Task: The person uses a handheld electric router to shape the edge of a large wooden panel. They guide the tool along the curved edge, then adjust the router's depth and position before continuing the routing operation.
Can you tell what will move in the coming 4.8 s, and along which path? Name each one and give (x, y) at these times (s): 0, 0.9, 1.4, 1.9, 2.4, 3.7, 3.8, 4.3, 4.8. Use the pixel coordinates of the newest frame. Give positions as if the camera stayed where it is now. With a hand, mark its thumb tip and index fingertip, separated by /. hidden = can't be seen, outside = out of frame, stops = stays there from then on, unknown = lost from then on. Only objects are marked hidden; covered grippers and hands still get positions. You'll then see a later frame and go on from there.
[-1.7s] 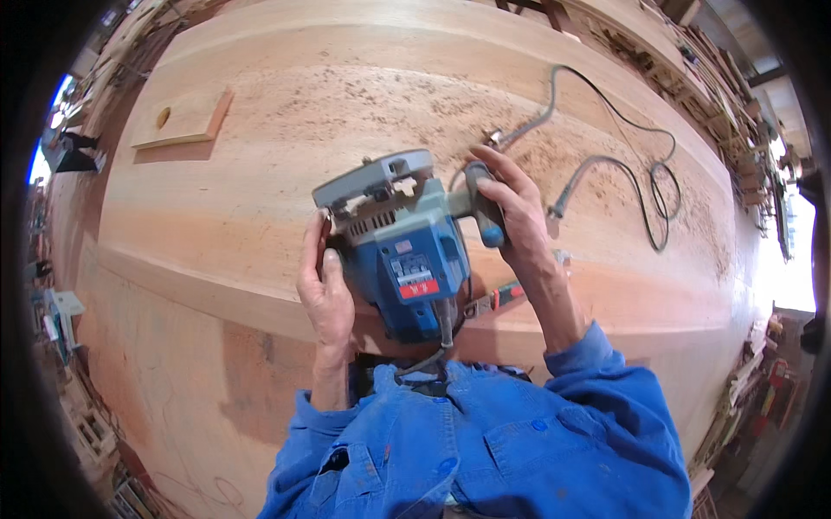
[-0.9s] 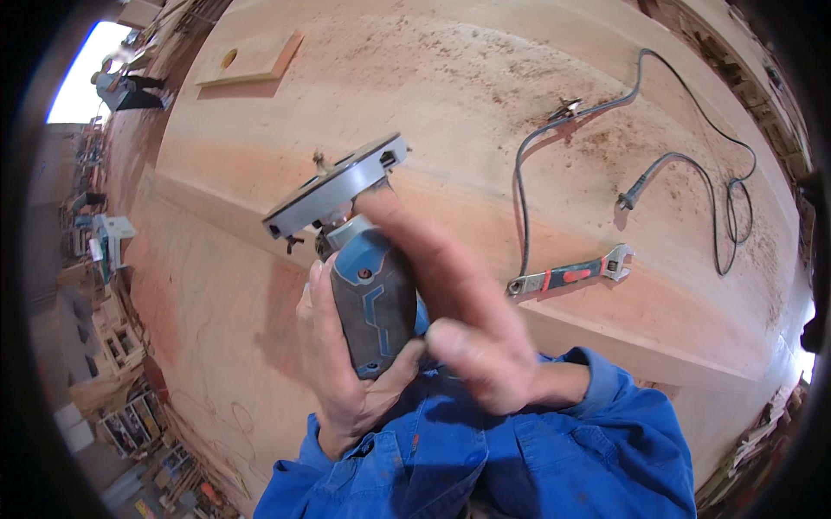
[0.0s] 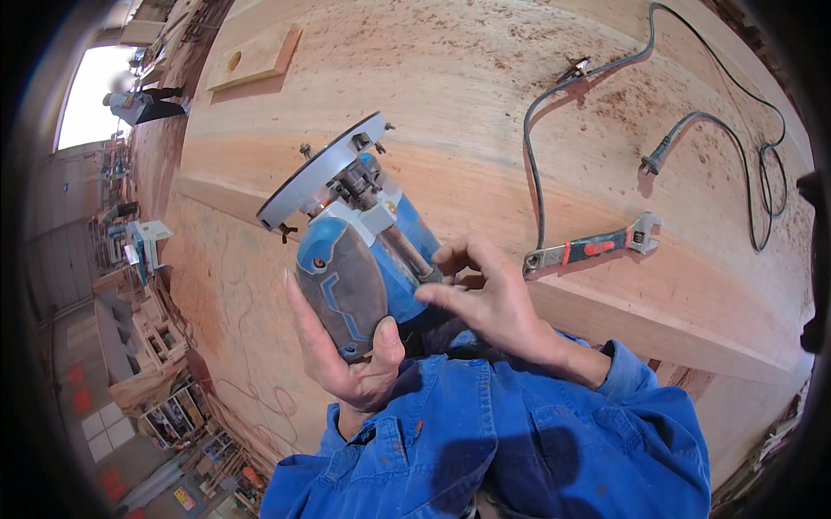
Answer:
blue electric router: (364, 240) (359, 238) (356, 239) (354, 241) (349, 245) (345, 250) (348, 248) stops
left hand: (389, 319)/(282, 274) (392, 321)/(287, 276) (389, 326)/(286, 279) (385, 326)/(283, 280) (383, 332)/(283, 286) (381, 342)/(281, 294) (381, 341)/(282, 291) stops
right hand: (428, 277)/(438, 262) (425, 282)/(437, 266) (423, 289)/(435, 274) (423, 282)/(432, 277) (423, 284)/(422, 280) (417, 290)/(420, 287) (415, 296)/(427, 278) stops

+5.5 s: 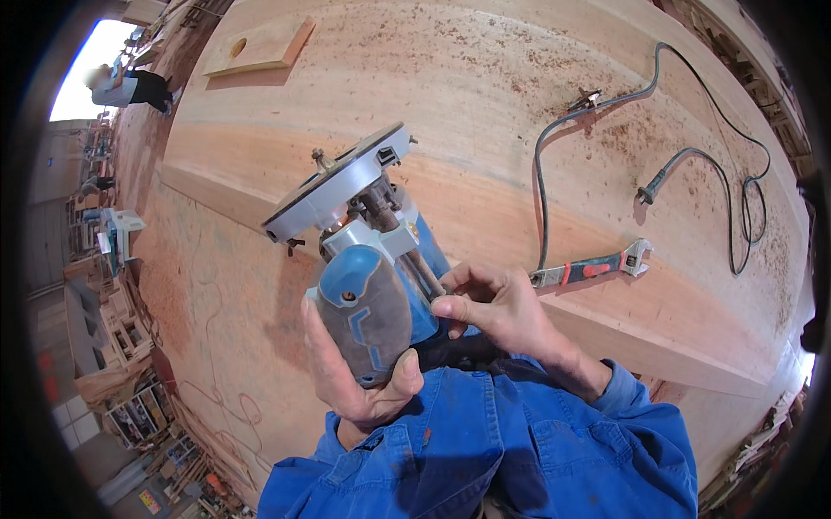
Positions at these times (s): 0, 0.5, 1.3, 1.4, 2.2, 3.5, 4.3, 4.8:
blue electric router: (370, 253) (371, 251) (370, 252) (370, 253) (347, 243) (406, 252) (420, 219) (478, 208)
left hand: (416, 354)/(299, 300) (418, 354)/(298, 299) (424, 356)/(306, 300) (424, 357)/(306, 301) (448, 332)/(355, 269) (359, 227)/(374, 224) (352, 219)/(365, 200) (390, 201)/(385, 193)
right hand: (433, 303)/(439, 297) (430, 307)/(438, 296) (432, 308)/(439, 300) (434, 307)/(438, 299) (415, 381)/(445, 219) (400, 340)/(471, 210) (434, 244)/(497, 187) (571, 166)/(561, 163)

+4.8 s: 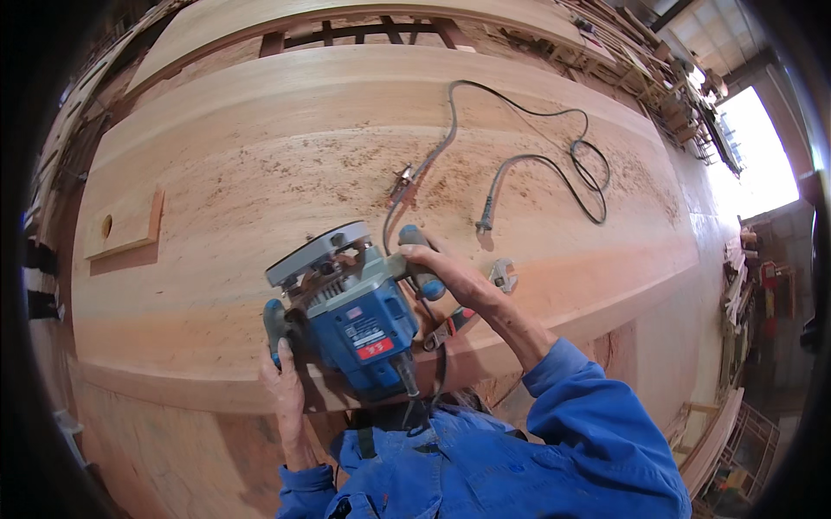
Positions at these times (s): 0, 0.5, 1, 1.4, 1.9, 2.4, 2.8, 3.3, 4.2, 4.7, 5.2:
blue electric router: (353, 315) (357, 309) (371, 311) (341, 344) (305, 337) (306, 327) (322, 325) (343, 319) (679, 393) (692, 434) (703, 372)
black power cord with plug: (486, 218) (486, 218) (486, 218) (486, 218) (486, 218) (498, 231) (547, 161) (511, 273) (752, 419) (643, 332) (727, 379)
small metal router bit: (405, 175) (402, 175) (307, 112) (274, 130) stops
left hand: (284, 341)/(277, 336) (282, 334)/(282, 330) (290, 343)/(285, 336) (268, 359)/(265, 352) (248, 359)/(249, 350) (249, 352)/(259, 347) (256, 338)/(262, 336) (260, 320)/(273, 325) (563, 511)/(549, 443) (710, 424)/(707, 404) (728, 365)/(717, 350)
right hand: (405, 248)/(399, 245) (394, 179)/(391, 159) (308, 115)/(308, 109) (303, 140)/(300, 121) (460, 187)/(456, 169) (518, 209)/(511, 197) (500, 206)/(500, 221) (415, 271)/(407, 256) (720, 387)/(715, 358) (710, 439)/(709, 426) (718, 368)/(714, 356)

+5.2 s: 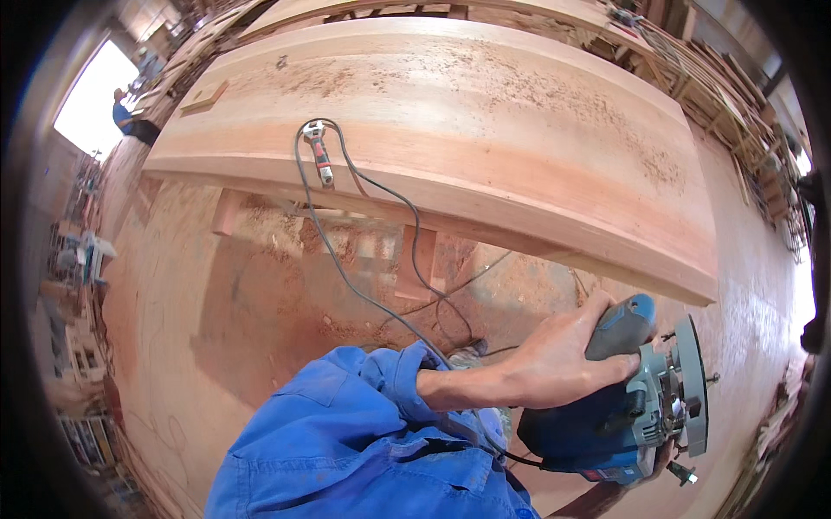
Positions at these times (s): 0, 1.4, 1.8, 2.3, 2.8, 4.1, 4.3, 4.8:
blue electric router: (617, 409) (609, 178) (605, 183) (605, 189) (603, 189) (585, 174) stops
black power cord with plug: (678, 471) (676, 176) (670, 177) (663, 145) (666, 153) (654, 164) (651, 164) (641, 191)
left hand: (633, 362)/(618, 320) (557, 133)/(546, 135) (547, 140)/(540, 147) (326, 210)/(319, 225) (516, 159)/(510, 146) (488, 111)/(487, 119) (470, 114)/(470, 125) (445, 389)/(454, 388)
right hand: (676, 445)/(681, 424) (654, 176)/(644, 187) (652, 178)/(645, 189) (654, 178)/(642, 189) (653, 175)/(640, 185) (637, 166)/(633, 187) (637, 162)/(634, 184) (658, 194)/(644, 203)

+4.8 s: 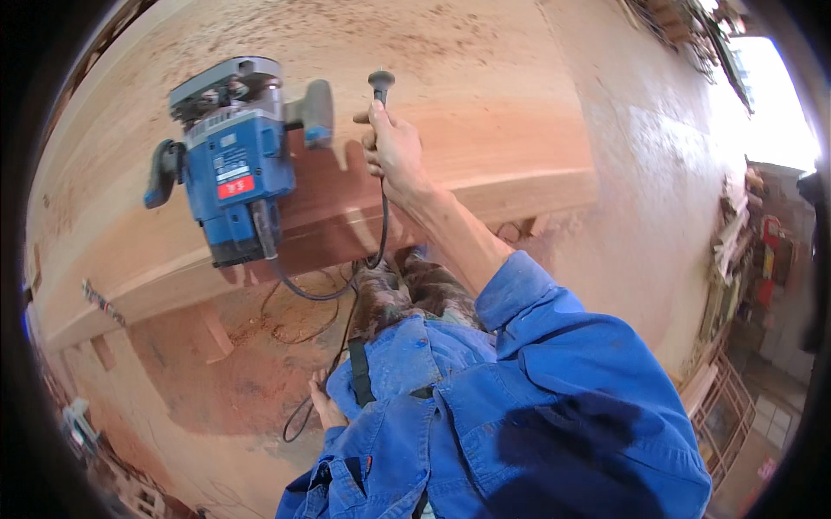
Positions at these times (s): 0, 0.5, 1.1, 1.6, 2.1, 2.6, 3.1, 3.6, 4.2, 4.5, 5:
blue electric router: (236, 162) (236, 162) (236, 162) (240, 163) (545, 216) (677, 282) (697, 171) (667, 42) outside outside outside
black power cord with plug: (380, 88) (632, 238) (404, 107) (337, 87) (621, 177) (708, 304) (725, 193) (696, 47) outside outside outside
left hand: (302, 377)/(311, 369) (241, 321)/(248, 319) (144, 195)/(156, 194) (139, 177)/(157, 151) (452, 181)/(449, 141) (697, 212)/(689, 199) (686, 106)/(679, 100) (638, 1)/outside outside outside outside
right hand: (376, 103)/(359, 129) (618, 262)/(607, 268) (384, 121)/(370, 117) (323, 101)/(322, 106) (612, 191)/(592, 171) (700, 300)/(694, 288) (718, 190)/(709, 180) (692, 48)/(680, 41) outside outside outside

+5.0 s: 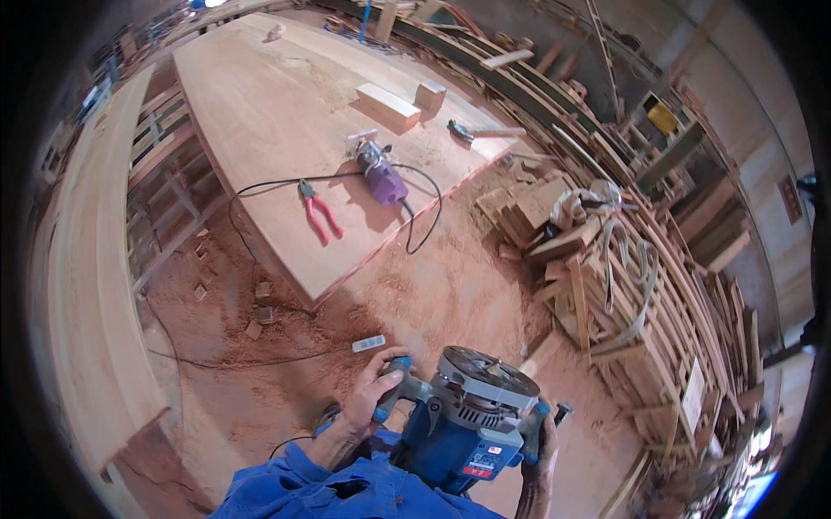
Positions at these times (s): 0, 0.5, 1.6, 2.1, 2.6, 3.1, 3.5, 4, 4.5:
blue electric router: (465, 422) (544, 312) (505, 335) (374, 479) (438, 505) (460, 460) (443, 451) (441, 508) outside
black power cord with plug: (562, 413) (598, 275) (452, 260) (401, 315) (375, 334) (363, 357) (295, 454) (151, 502) hidden
white power strip: (369, 343) (369, 343) (369, 343) (369, 343) (369, 343) (378, 360) (322, 456) (184, 514) hidden
left hand: (397, 376)/(405, 354) (473, 303)/(461, 283) (531, 386)/(516, 408) (397, 513)/outside outside (473, 461)/(481, 462) (433, 436)/(437, 443) (395, 494)/(401, 502) outside
right hand: (551, 416)/(541, 401) (591, 282)/(573, 275) (454, 271)/(438, 295) (397, 334)/(406, 346) (380, 339)/(387, 333) (371, 363)/(362, 350) (313, 468)/(309, 456) (164, 516)/outside unknown

